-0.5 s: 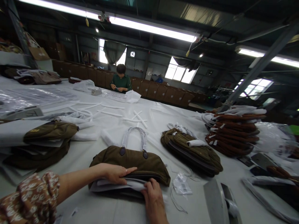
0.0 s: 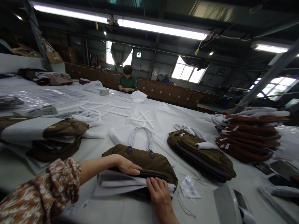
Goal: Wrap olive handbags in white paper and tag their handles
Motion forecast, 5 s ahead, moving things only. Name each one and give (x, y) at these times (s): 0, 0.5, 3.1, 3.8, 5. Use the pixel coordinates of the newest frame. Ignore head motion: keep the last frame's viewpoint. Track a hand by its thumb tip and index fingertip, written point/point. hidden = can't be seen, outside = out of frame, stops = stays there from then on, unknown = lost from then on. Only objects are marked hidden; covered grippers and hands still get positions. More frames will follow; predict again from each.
olive handbag: (140, 166) (135, 167) (136, 164) (135, 169) (140, 172)
white paper sheet: (131, 184) (146, 185) (136, 191) stops
long white paper strip: hidden hidden (142, 138) (148, 142) (140, 169)
left hand: (140, 175)/(143, 170) (131, 191)/(145, 171) (134, 187)/(142, 180) (127, 192)/(145, 186) (127, 180)/(130, 173)
right hand: (150, 184)/(146, 178) (150, 183)/(147, 179) (144, 133)/(144, 134) (151, 145)/(153, 148) (135, 187)/(137, 170)

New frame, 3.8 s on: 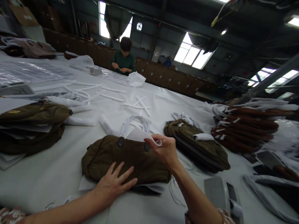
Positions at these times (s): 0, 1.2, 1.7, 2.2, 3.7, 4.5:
olive handbag: (127, 162) (132, 167) (136, 163) (135, 162) (125, 164) (126, 165)
long white paper strip: (143, 136) (132, 164) (132, 163) (133, 162) (133, 172) (134, 172)
left hand: (117, 185)/(137, 180) (116, 177)/(120, 168) (95, 153)/(92, 158) (82, 145)/(85, 153) (124, 186)/(136, 174) (129, 192)/(137, 179)
right hand: (147, 140)/(148, 143) (125, 182)/(128, 165) (126, 180)/(128, 167) (127, 179)/(128, 167) (171, 176)/(170, 185) (167, 168)/(163, 175)

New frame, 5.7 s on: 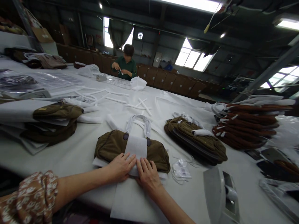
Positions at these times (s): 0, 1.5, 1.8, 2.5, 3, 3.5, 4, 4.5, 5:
olive handbag: (133, 152) (133, 152) (133, 152) (131, 154) (124, 153) (125, 154) (127, 153) (130, 152) (129, 151)
long white paper strip: (134, 163) (135, 158) (136, 156) (137, 158) (135, 158) (135, 158) (136, 157) (137, 156) (136, 154)
piece of clear tape: hidden hidden hidden hidden (236, 222) outside (190, 205) (132, 153) (131, 149)
left hand: (129, 174)/(137, 160) (127, 176)/(130, 166) (128, 160)/(129, 150) (135, 187)/(140, 165) (133, 185)/(138, 168) (133, 186)/(137, 169) (132, 183)/(140, 167) (132, 185)/(142, 165) (134, 180)/(142, 164)
right hand: (136, 173)/(136, 159) (146, 165)/(143, 165) (140, 170)/(143, 157) (171, 179)/(170, 167) (244, 218)/(238, 222) outside (193, 205)/(190, 208) (136, 153)/(134, 155) (132, 146)/(134, 140)

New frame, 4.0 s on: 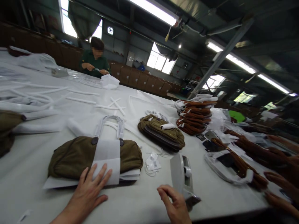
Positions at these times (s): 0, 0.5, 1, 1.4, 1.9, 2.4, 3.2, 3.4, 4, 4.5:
olive handbag: (97, 159) (101, 156) (99, 156) (93, 159) (95, 161) (95, 161) (99, 156) (100, 155) (100, 155) (106, 154)
long white paper strip: (107, 161) (108, 159) (108, 157) (105, 160) (107, 162) (106, 161) (107, 157) (107, 156) (108, 154) (108, 156)
piece of clear tape: (158, 190) (103, 157) (102, 153) (102, 157) stops
piece of clear tape: hidden hidden hidden hidden (191, 189) (193, 211) (121, 157) (115, 156) stops
left hand: (104, 188)/(112, 170) (105, 191)/(114, 167) (106, 184)/(114, 166) (107, 183)/(113, 171) (103, 182)/(112, 173) (103, 182)/(111, 173) (113, 185)/(116, 167) (113, 184)/(116, 166) (107, 172)/(115, 166) (79, 161)/(73, 147)
right hand: (159, 190)/(157, 193) (106, 156)/(104, 159) (102, 149)/(105, 142) (190, 166)/(189, 168) (195, 186)/(192, 189) (194, 210)/(191, 218) (123, 157)/(124, 158) (115, 157)/(116, 157) (110, 162)/(111, 148) (137, 147)/(140, 143)

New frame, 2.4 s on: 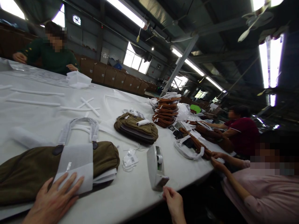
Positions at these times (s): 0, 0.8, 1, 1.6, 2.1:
olive handbag: (61, 171) (65, 165) (66, 163) (67, 163) (75, 161)
long white paper strip: (76, 168) (76, 163) (75, 162) (77, 159) (77, 162)
piece of clear tape: (164, 189) (93, 159) (87, 160) stops
left hand: (73, 192)/(83, 179) (85, 191)/(88, 171) (86, 190)/(88, 170) (77, 180)/(87, 171) (33, 177)/(22, 162)
right hand: (164, 188)/(163, 195) (95, 159)/(96, 159) (87, 161)/(88, 161) (80, 168)/(81, 152) (112, 146)/(115, 142)

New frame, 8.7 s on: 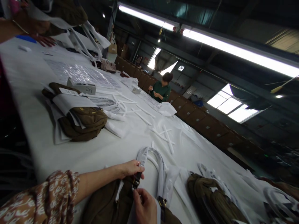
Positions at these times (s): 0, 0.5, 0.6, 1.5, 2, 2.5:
hang tag with string fastener: (134, 189) (138, 186) (137, 185) (136, 181) (135, 179) (134, 177)
left hand: (147, 170)/(142, 171) (146, 170)/(142, 170) (146, 169)/(141, 171) (131, 181)/(140, 177) (131, 178)/(139, 176) (133, 174)/(139, 168)
right hand: (135, 188)/(133, 195) (140, 185)/(136, 188) (140, 185)/(135, 188) (138, 182)/(136, 190) (138, 181)/(136, 188) (136, 178)/(132, 179)

